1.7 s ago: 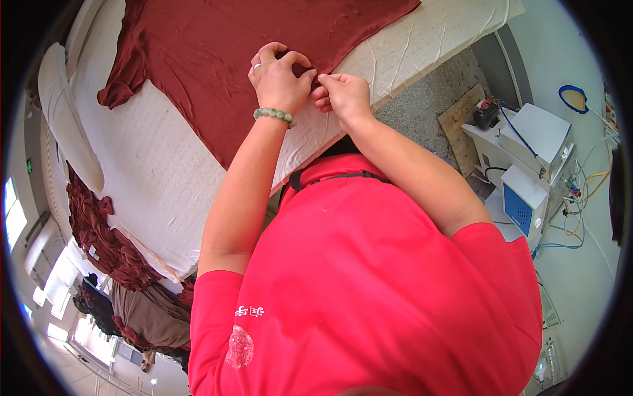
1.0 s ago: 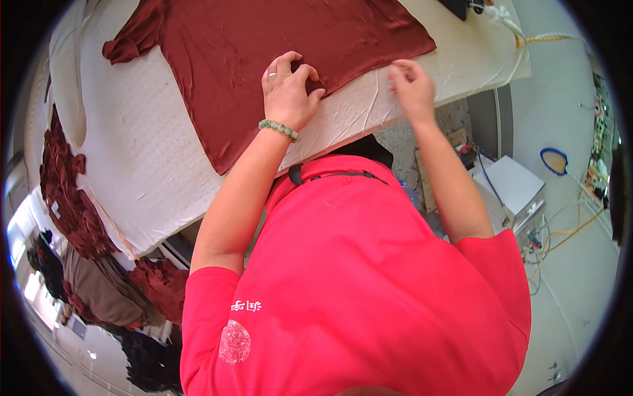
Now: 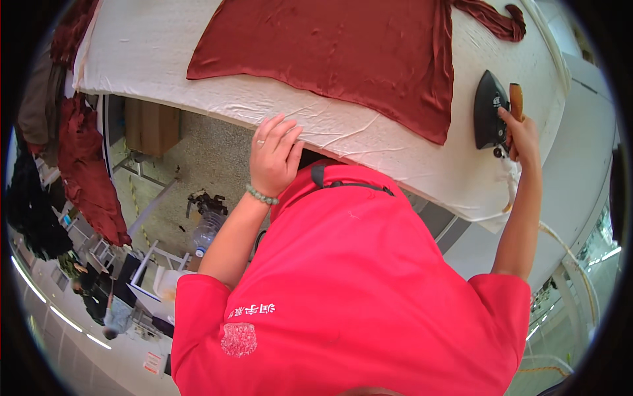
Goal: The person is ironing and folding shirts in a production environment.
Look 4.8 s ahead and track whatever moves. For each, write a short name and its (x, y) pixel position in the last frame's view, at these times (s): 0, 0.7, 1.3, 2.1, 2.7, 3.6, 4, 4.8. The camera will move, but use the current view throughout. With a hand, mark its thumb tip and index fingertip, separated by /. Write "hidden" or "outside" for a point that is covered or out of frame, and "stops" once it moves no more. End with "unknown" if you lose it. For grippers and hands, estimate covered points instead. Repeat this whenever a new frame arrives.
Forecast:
maroon long-sleeved shirt: (341, 30) (341, 30) (341, 30) (350, 19) (353, 23) (358, 25) (356, 19) (360, 3)
black steam iron with wooden handle: (496, 111) (364, 2) outside outside outside outside outside outside
left hand: (299, 142)/(298, 129) (236, 32)/(237, 22) outside outside outside outside outside outside
right hand: (501, 108)/(506, 123) (375, 36)/(398, 15) outside outside outside outside outside outside

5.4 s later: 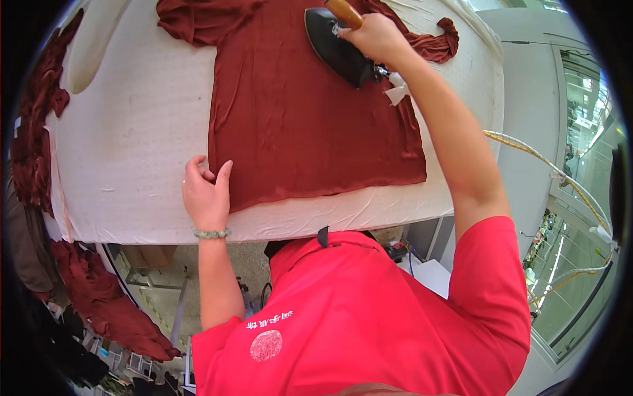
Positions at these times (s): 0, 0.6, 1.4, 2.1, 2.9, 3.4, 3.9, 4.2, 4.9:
maroon long-sleeved shirt: (302, 69) (297, 103) (343, 199) (361, 141) (324, 116) (324, 116) (324, 116) (308, 126) (302, 129)
black steam iron with wooden handle: (341, 42) (350, 95) (438, 144) (454, 147) (449, 144) (406, 180) (361, 193) (356, 208) (266, 206)
left hand: (217, 167)/(201, 160) (222, 193)/(212, 201) (421, 323)/(424, 309) (321, 194)/(318, 192) (312, 204)/(308, 202) (327, 205)/(312, 184) (299, 219)/(290, 196) (207, 207)/(194, 203) (207, 210)/(201, 207)
right hand: (339, 40)/(353, 41) (348, 104)/(359, 94) (443, 140)/(452, 141) (410, 173)/(411, 178) (463, 142)/(473, 135) (422, 184)/(427, 171) (374, 203)/(385, 185) (353, 228)/(379, 193) (246, 239)/(279, 219)

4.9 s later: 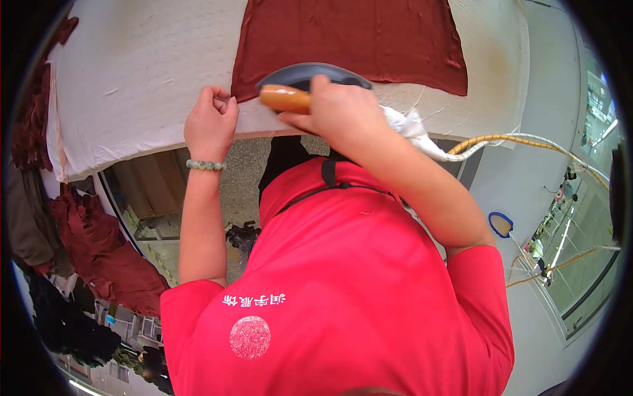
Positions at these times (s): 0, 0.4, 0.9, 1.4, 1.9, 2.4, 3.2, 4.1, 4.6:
maroon long-sleeved shirt: (346, 22) (346, 19) (348, 25) (347, 4) outside outside stops
black steam iron with wooden handle: (307, 91) (388, 114) (337, 97) (375, 104) (298, 97) hidden hidden (506, 67) (488, 116)
right hand: (285, 119)/(325, 99) (386, 121)/(410, 98) (331, 110)/(357, 87) (369, 117)/(394, 90) (287, 112)/(310, 81) (410, 61)/(414, 44) (437, 17)/(437, 3) (512, 49)/(513, 38) (495, 111)/(498, 119)

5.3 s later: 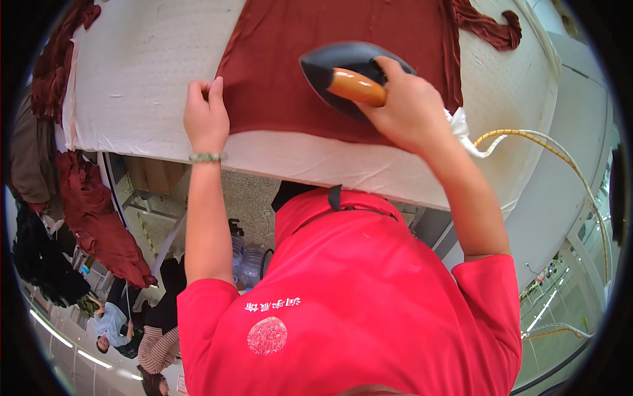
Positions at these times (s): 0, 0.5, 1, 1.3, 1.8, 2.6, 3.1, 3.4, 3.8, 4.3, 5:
maroon long-sleeved shirt: (341, 28) (289, 24) (355, 19) (383, 21) (380, 32) (390, 30) (386, 31) (388, 27) (351, 15) (382, 20) (381, 21)
black steam iron with wooden handle: (356, 81) (346, 7) (418, 100) (487, 119) (495, 136) stops
left hand: (224, 80)/(209, 84) (199, 101)/(202, 108) (201, 112)/(198, 119) (274, 28)/(272, 13) (458, 2)/(464, 5) (458, 10)/(465, 14) (453, 4)/(458, 2) (456, 1)/outside outside outside (458, 1)/(461, 1)
right hand: (357, 107)/(372, 76) (346, 5)/outside (433, 106)/(441, 93) (500, 121)/(505, 122) (440, 162)/(446, 160) (446, 152)/(452, 148) (446, 147)/(454, 141) (451, 161)/(457, 153) (448, 160)/(453, 153) (451, 156)/(458, 148) (448, 162)/(449, 158)

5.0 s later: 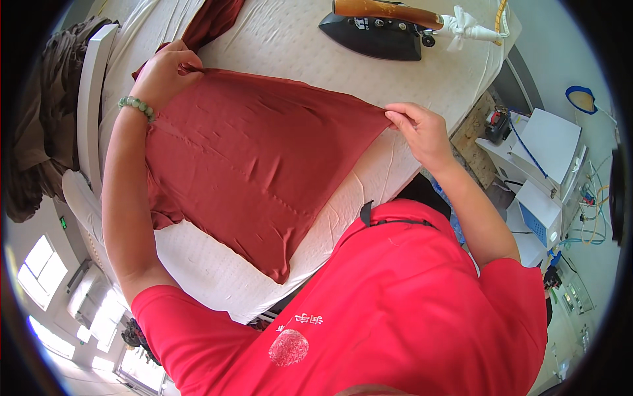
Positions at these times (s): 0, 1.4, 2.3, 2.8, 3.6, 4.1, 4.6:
maroon long-sleeved shirt: (229, 144) (225, 134) (235, 142) (235, 142) (233, 132) (240, 126) (226, 135)
black steam iron with wooden handle: (378, 31) hidden (366, 33) (382, 89) (373, 96) (301, 67) (289, 44)
left hand: (194, 74)/(194, 67) (310, 83)/(304, 76) (378, 118)/(329, 80) unknown
right hand: (392, 115)/(389, 107) (383, 125)/(393, 130) (373, 14)/outside (397, 93)/(385, 62) (372, 115)/(383, 76) (286, 64)/(316, 47) (271, 37)/(304, 30)

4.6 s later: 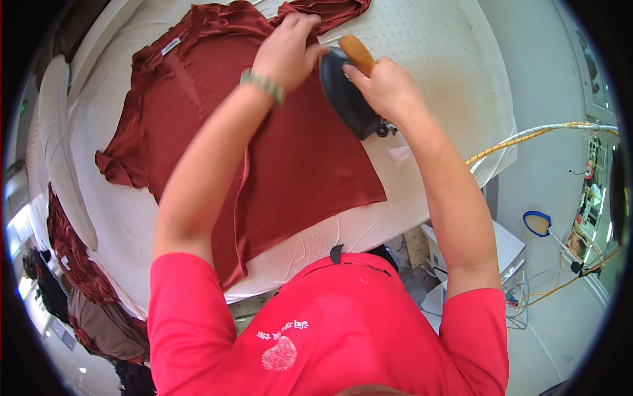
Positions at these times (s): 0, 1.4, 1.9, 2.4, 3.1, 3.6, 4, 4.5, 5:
maroon long-sleeved shirt: (257, 134) (251, 144) (239, 166) (220, 176) (234, 138) (240, 140) (244, 140) (243, 143) (243, 133)
black steam iron with wooden handle: (352, 87) (418, 82) (424, 109) stops
left hand: (320, 44)/(319, 22) (212, 281)/(205, 284) (214, 284)/(213, 281) (259, 282)/(261, 276) (137, 148)/(148, 142) (149, 147)/(154, 154) (138, 153)/(148, 152) (142, 141)/(146, 138) (146, 141)/(151, 141)
right hand: (347, 73)/(370, 84) (420, 81)/(430, 76) (387, 167)/(390, 163) (269, 284)/(266, 283) (274, 261)/(271, 266) (259, 252)/(258, 260) stops

